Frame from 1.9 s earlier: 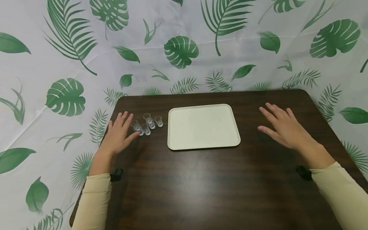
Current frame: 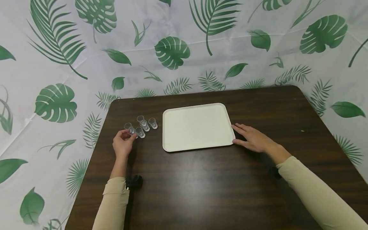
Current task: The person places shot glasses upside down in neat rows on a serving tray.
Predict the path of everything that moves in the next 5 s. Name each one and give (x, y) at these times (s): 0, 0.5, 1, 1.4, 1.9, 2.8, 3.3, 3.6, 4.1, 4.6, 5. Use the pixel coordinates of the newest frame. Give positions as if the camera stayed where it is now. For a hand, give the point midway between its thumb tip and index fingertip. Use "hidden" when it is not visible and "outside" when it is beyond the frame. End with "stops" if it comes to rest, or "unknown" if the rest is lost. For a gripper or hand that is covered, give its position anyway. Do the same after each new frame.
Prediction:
clear shot glass: (133, 134) (132, 135) (121, 136) (128, 117) (169, 106) (212, 111) (219, 109) (222, 111) stops
left hand: (135, 133) (133, 134) (122, 135) (130, 116) (173, 106) (216, 112) (220, 111) (223, 111) (225, 113) (227, 111) (228, 108)

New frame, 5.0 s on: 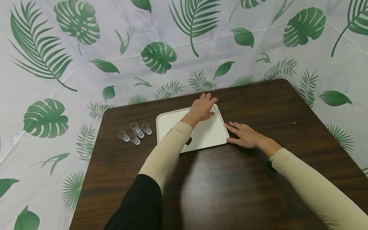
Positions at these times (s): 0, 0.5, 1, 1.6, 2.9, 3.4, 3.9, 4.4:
clear shot glass: (123, 136) (123, 136) (123, 136) (123, 136) (123, 135) (123, 136) (117, 137) (113, 125)
left hand: (218, 107) (210, 104) (181, 113) (133, 130) (125, 135) (125, 136) (118, 135) (116, 125)

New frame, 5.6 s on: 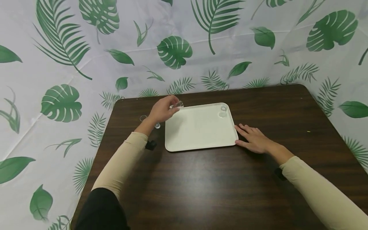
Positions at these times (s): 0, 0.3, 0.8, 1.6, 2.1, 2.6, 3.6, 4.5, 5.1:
clear shot glass: (177, 105) (188, 109) (202, 108) (211, 112) stops
left hand: (180, 106) (192, 109) (205, 110) (213, 112) (216, 110) (217, 111) (219, 108) (153, 100) (141, 130)

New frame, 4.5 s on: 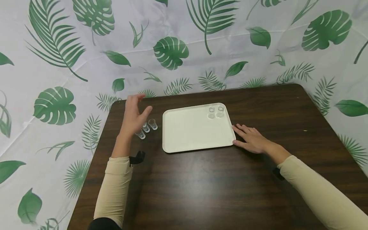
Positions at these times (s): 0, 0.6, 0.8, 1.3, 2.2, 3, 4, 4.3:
clear shot glass: (141, 134) (141, 134) (140, 133) (140, 134) (129, 135) (125, 132) (160, 112) (171, 112)
left hand: (150, 101) (138, 132) (140, 134) (142, 135) (131, 136) (127, 133) (163, 113) (174, 113)

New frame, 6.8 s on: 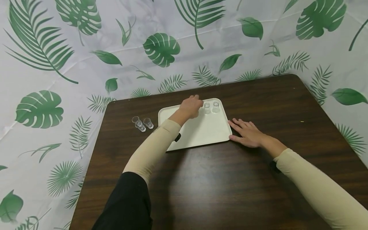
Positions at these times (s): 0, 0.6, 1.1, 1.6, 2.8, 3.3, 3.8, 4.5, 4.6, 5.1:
clear shot glass: (141, 127) (141, 127) (141, 127) (141, 127) (140, 125) (139, 125) (139, 125) (127, 131) (122, 132) (112, 120)
left hand: (201, 108) (199, 104) (185, 96) (150, 96) (139, 128) (140, 127) (141, 127) (127, 131) (123, 131) (115, 120)

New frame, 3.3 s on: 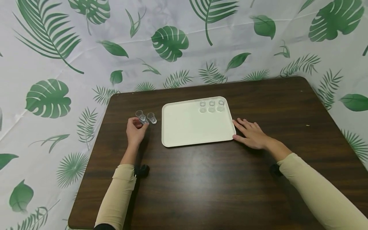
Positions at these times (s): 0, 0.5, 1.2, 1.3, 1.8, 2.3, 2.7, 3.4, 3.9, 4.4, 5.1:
clear shot glass: (144, 119) (144, 120) (131, 125) (126, 126) (117, 114) (142, 103) (163, 103) (187, 106) (193, 107) stops
left hand: (145, 122) (145, 122) (132, 125) (127, 124) (120, 113) (145, 101) (168, 103) (190, 106) (195, 107) stops

